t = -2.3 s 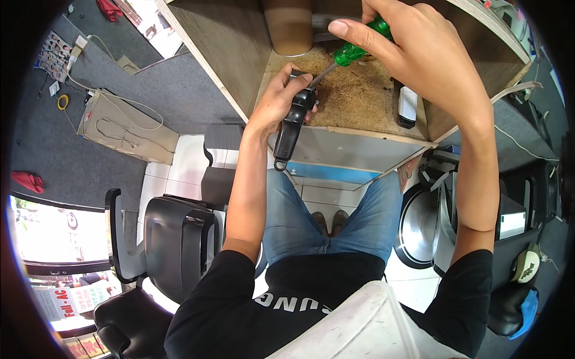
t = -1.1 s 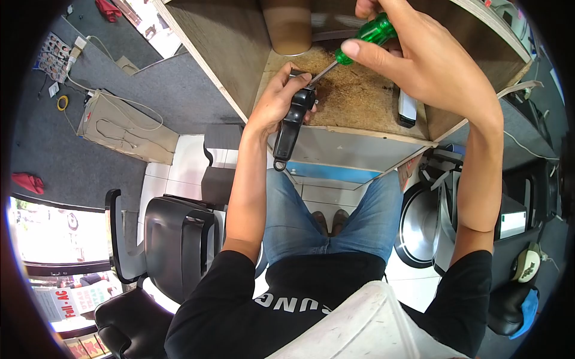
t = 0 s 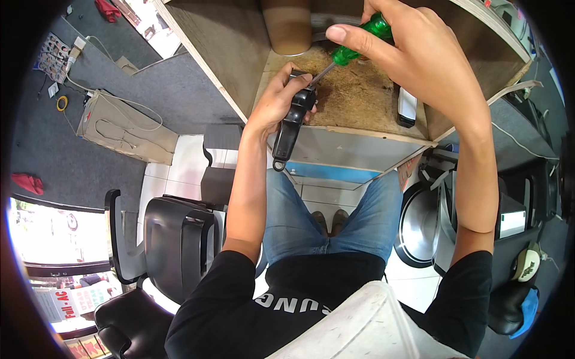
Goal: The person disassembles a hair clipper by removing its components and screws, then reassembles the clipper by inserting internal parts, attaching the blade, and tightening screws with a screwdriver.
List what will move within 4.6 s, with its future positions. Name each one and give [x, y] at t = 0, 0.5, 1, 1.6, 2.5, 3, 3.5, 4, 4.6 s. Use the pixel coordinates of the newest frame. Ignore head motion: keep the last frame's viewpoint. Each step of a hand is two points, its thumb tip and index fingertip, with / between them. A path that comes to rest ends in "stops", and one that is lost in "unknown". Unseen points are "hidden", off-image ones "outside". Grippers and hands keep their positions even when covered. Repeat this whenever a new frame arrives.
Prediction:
right hand: [348, 39]/[385, 36] [341, 24]/[383, 28] [342, 35]/[385, 33] [347, 35]/[392, 25] [336, 9]/[379, 21] [364, 39]/[398, 33] [350, 40]/[381, 26] [355, 39]/[384, 26] [361, 46]/[382, 24]

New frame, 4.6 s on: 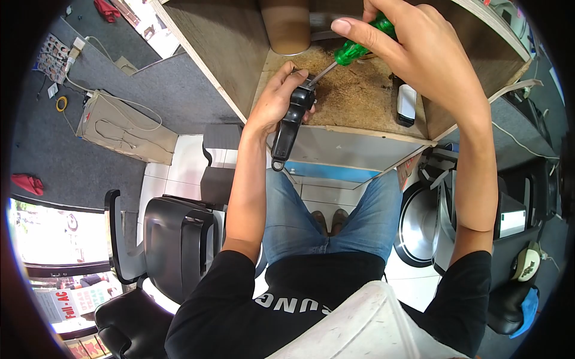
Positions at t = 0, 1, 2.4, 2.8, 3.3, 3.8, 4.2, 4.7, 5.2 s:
green-handled screwdriver: [349, 53] [345, 50] [353, 56] [365, 61] [357, 62] [351, 63] [362, 59] [363, 68] [363, 65]
right hand: [359, 45]/[380, 23] [348, 29]/[378, 20] [365, 55]/[382, 33] [382, 67]/[393, 38] [366, 64]/[381, 38] [366, 66]/[371, 40] [366, 67]/[380, 47] [366, 67]/[388, 52] [367, 59]/[374, 40]

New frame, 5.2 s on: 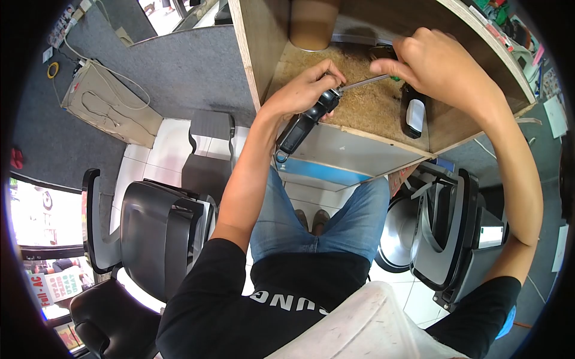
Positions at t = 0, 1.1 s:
green-handled screwdriver: [394, 76] [417, 66]
left hand: [335, 79]/[343, 81] [323, 64]/[330, 72]
right hand: [400, 72]/[410, 57] [401, 75]/[425, 82]

